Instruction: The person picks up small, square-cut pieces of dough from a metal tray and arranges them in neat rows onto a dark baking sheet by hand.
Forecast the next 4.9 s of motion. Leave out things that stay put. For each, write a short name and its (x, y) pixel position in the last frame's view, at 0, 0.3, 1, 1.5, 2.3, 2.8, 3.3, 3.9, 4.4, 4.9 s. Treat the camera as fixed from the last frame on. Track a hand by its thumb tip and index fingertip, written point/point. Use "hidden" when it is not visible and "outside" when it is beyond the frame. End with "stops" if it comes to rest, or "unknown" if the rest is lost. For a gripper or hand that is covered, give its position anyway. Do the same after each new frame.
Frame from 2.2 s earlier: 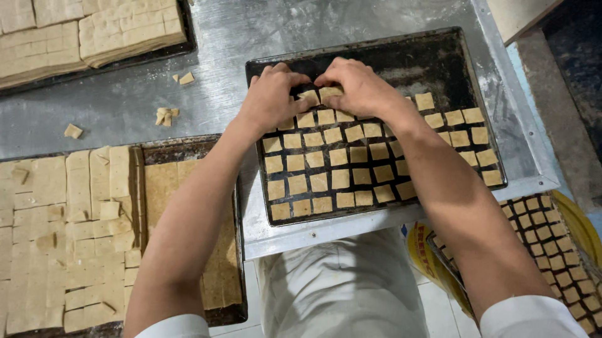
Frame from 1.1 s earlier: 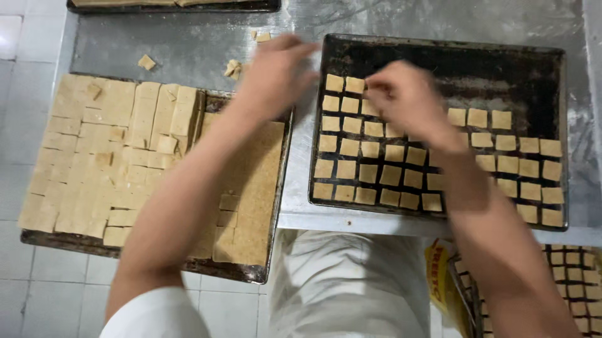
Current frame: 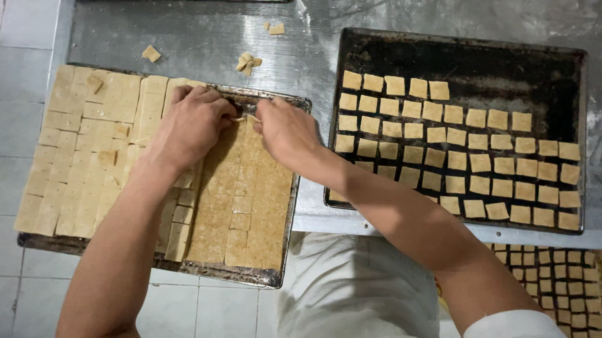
square dough piece: (235, 120) (253, 88) (333, 75) (384, 67) (382, 66) (378, 65) stops
square dough piece: (254, 119) (279, 93) (395, 67) (403, 68) stops
square dough piece: hidden hidden hidden hidden hidden hidden hidden hidden (236, 141) (254, 106)
square dough piece: hidden hidden hidden hidden hidden hidden hidden hidden (254, 142) (281, 104)
left hand: (227, 123)/(230, 118) (252, 80)/(249, 81) (386, 61)/(394, 50) (386, 73)/(392, 55) (392, 65)/(396, 50) (378, 69)/(382, 53) (318, 72)/(320, 39) (219, 143)/(233, 135) (231, 145)/(232, 136) (250, 100)/(248, 97)
right hand: (260, 125)/(267, 123) (303, 95)/(288, 94) (410, 65)/(419, 58) (417, 69)/(420, 55) (434, 66)/(437, 56) (449, 68)/(450, 62) (352, 112)/(352, 111) (260, 153)/(267, 140) (250, 145)/(270, 143) (296, 100)/(291, 103)

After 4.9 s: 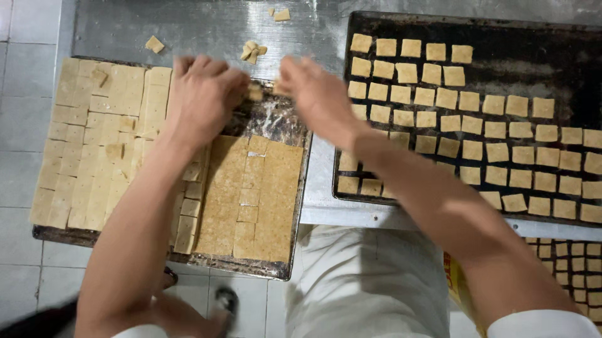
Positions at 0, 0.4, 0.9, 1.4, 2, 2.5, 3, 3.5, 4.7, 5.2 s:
square dough piece: (253, 92) (372, 15) (393, 25) (392, 24) (385, 29) stops
square dough piece: (280, 89) (407, 13) (420, 25) (418, 28) (409, 35) stops
square dough piece: hidden hidden hidden hidden (452, 37) (457, 21) (451, 35) (460, 36) stops
left hand: (247, 86)/(245, 82) (369, 8)/(369, 2) (388, 17)/outside (403, 25)/(409, 5) (399, 27)/(402, 19) (436, 39)/(438, 24) (419, 32)/(422, 21) (305, 52)/(303, 18) (228, 154)/(227, 144) (224, 148)/(227, 144)
right hand: (296, 84)/(290, 88) (404, 5)/(415, 0) (426, 18)/(432, 6) (434, 24)/(438, 10) (458, 17)/outside (469, 21)/(476, 18) (464, 27)/(471, 19) (461, 41)/(467, 37) (252, 161)/(261, 144) (261, 147)/(262, 141)

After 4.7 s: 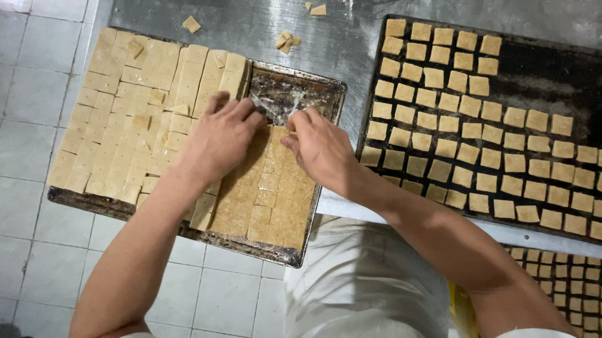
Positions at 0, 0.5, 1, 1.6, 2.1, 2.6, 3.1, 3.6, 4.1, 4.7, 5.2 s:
short dough strip: hidden (268, 127) (401, 69) (564, 86) (577, 83) outside (531, 84) hidden hidden (493, 99) (493, 99)
short dough strip: hidden (289, 134) (448, 56) (574, 87) (572, 84) outside (588, 91) (584, 95) (575, 98) (539, 107) (539, 107)
left hand: (259, 132)/(259, 122) (257, 126)/(260, 122) (395, 64)/(394, 58) (554, 77)/(553, 77) (572, 85)/(580, 67) (596, 103)/outside (530, 92)/(532, 70) (542, 96)/(551, 72) (534, 86)/(552, 52) (257, 153)/(265, 126) (255, 155)/(262, 141)
right hand: (284, 141)/(294, 126) (293, 128)/(294, 123) (458, 51)/(462, 51) (580, 85)/(586, 76) (585, 89)/(594, 70) outside (595, 104)/outside (579, 105)/(589, 86) (572, 109)/(580, 87) (322, 169)/(324, 149) (287, 169)/(290, 147)

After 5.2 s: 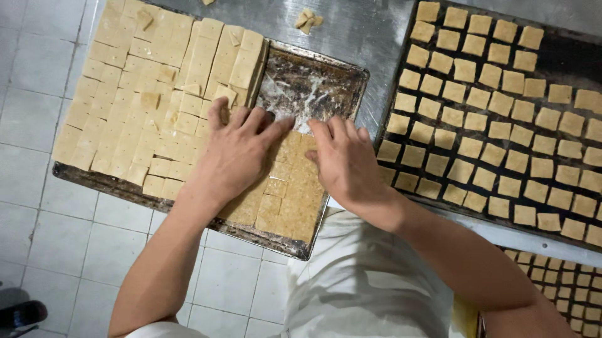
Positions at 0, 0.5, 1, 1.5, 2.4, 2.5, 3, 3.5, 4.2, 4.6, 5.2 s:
short dough strip: hidden hidden (276, 128) (348, 71) outside outside outside outside hidden hidden hidden
short dough strip: hidden (314, 138) (295, 139) (384, 60) outside outside outside outside outside outside hidden
left hand: (276, 137)/(284, 123) (273, 141)/(284, 129) (269, 137)/(272, 126) (337, 68)/(340, 60) outside outside outside outside outside outside outside
right hand: (308, 154)/(312, 131) (308, 150)/(313, 136) (298, 150)/(303, 142) (392, 57)/(394, 53) outside outside outside outside outside outside outside

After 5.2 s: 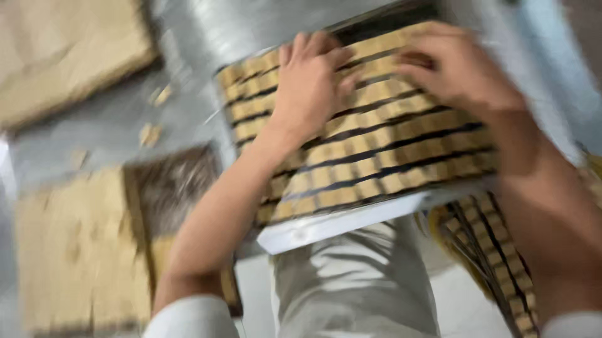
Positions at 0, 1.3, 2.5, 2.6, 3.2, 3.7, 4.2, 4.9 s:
short dough strip: hidden (196, 260) (272, 117) (315, 76) (344, 51) (361, 38) (361, 47) (361, 47)
short dough strip: hidden (153, 278) (319, 72) (352, 36) (369, 31) (402, 15) (408, 19) hidden
left hand: (350, 80)/(346, 56) (154, 282)/(153, 269) (239, 123)/(237, 120) (293, 72)/(290, 72) (329, 52)/(338, 26) (365, 34)/(368, 10) (377, 34)/(373, 3) (125, 306)/(124, 276)
right hand: (394, 74)/(400, 59) (182, 277)/(180, 267) (330, 59)/(333, 53) (360, 31)/(363, 26) (372, 26)/(372, 16) (394, 16)/(392, 6) (415, 12)/(415, 3) (301, 261)/(298, 249)

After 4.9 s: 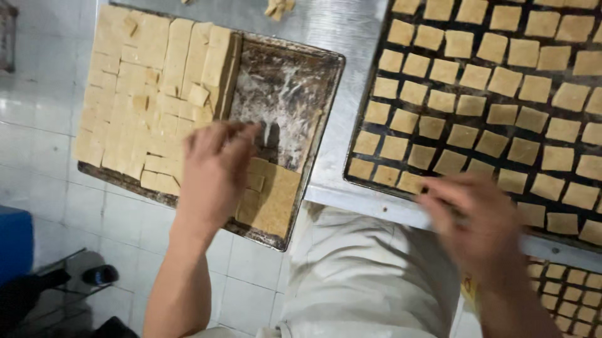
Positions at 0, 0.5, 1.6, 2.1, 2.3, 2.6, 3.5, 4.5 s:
small metal scraper: (256, 131) (235, 152) (376, 185) (378, 176) (323, 147) hidden hidden hidden
left hand: (247, 153)/(258, 125) (227, 169)/(223, 147) (370, 204)/(373, 178) (365, 194)/(369, 169) (299, 161)/(300, 141) (163, 127)/(159, 112) (199, 138)/(192, 133) (188, 76)/(189, 57)
right hand: (426, 201)/(433, 189) (290, 206)/(286, 182) outside outside outside unknown

